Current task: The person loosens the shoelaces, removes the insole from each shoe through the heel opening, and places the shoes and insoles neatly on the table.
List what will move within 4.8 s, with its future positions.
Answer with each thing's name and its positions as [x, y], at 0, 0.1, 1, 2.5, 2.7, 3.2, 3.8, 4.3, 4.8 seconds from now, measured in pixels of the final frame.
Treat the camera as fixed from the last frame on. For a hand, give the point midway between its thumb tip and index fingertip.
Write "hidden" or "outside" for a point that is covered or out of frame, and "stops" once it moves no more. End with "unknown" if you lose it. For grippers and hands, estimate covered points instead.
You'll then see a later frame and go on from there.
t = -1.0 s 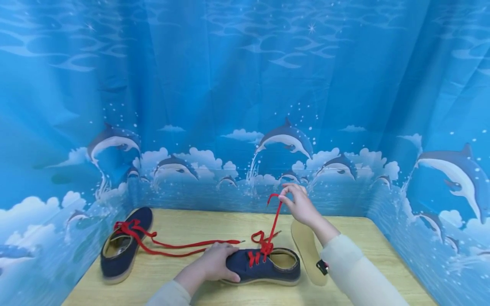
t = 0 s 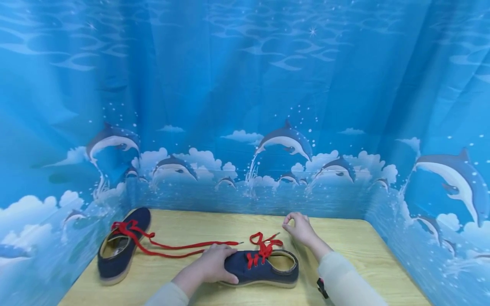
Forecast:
red shoelace: [263, 247] [263, 247] [263, 247] [267, 244] [269, 240] [273, 234] [278, 234] [273, 242] [269, 246]
right hand: [284, 225] [283, 226] [274, 234] [275, 224] [278, 214] [292, 190] [300, 187] [286, 205] [280, 219]

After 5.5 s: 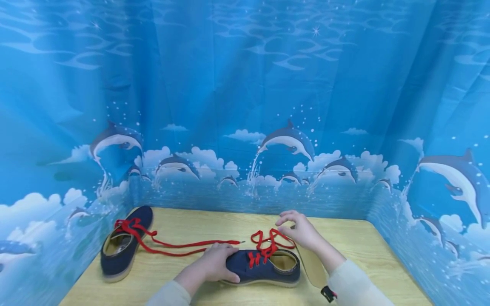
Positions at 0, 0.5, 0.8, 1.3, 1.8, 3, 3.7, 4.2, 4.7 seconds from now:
red shoelace: [270, 246] [268, 247] [268, 247] [266, 246] [265, 251] [264, 244] [268, 240] [275, 235] [274, 241]
right hand: [276, 228] [275, 242] [273, 246] [263, 238] [260, 247] [264, 238] [265, 217] [286, 200] [291, 232]

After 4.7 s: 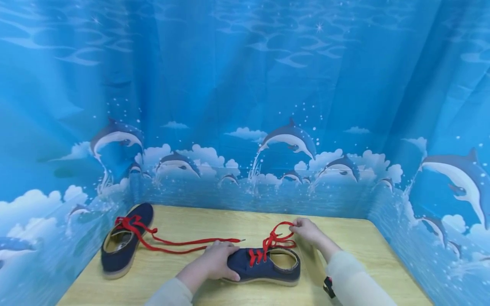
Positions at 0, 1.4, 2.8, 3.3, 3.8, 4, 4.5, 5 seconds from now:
red shoelace: [274, 240] [270, 244] [284, 229] [280, 237] [279, 241] stops
right hand: [292, 231] [278, 238] [319, 182] [295, 203] [288, 215] [288, 215] [288, 218] [283, 235]

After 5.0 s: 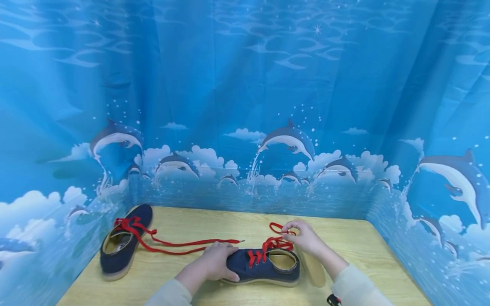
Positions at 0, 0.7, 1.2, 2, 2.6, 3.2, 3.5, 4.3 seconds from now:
left hand: [239, 263] [239, 263] [241, 255] [243, 245] [248, 250] [256, 255] [256, 252] [253, 247]
right hand: [282, 235] [282, 252] [286, 260] [283, 270] [279, 260] [278, 265] [274, 267] [268, 260]

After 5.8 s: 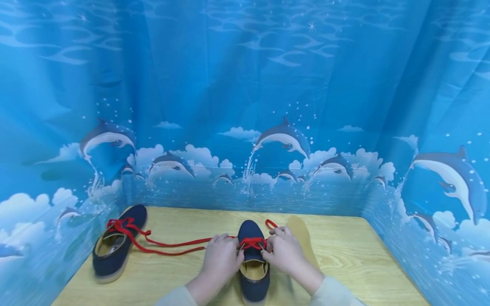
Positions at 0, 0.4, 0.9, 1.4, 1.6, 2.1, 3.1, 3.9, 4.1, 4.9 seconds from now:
left hand: [239, 252] [245, 245] [238, 244] [228, 250] [229, 251] [236, 252] [243, 222] [250, 223] [249, 225] [237, 232]
right hand: [266, 255] [260, 251] [268, 247] [273, 250] [272, 250] [267, 250] [267, 261] [267, 267] [269, 268] [275, 261]

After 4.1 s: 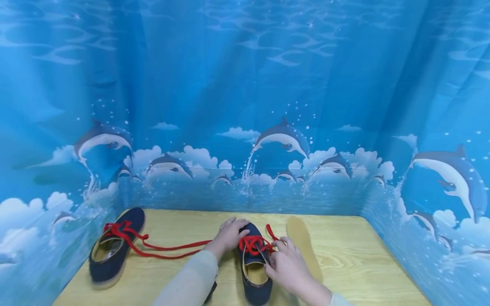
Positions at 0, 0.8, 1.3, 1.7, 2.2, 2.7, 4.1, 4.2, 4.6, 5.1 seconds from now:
left hand: [249, 227] [237, 234] [234, 238] [239, 234] [234, 241] [229, 248] [235, 258] stops
right hand: [270, 270] [276, 263] [278, 259] [285, 264] [283, 259] [279, 252] [272, 254] [270, 255] [267, 257] [270, 259]

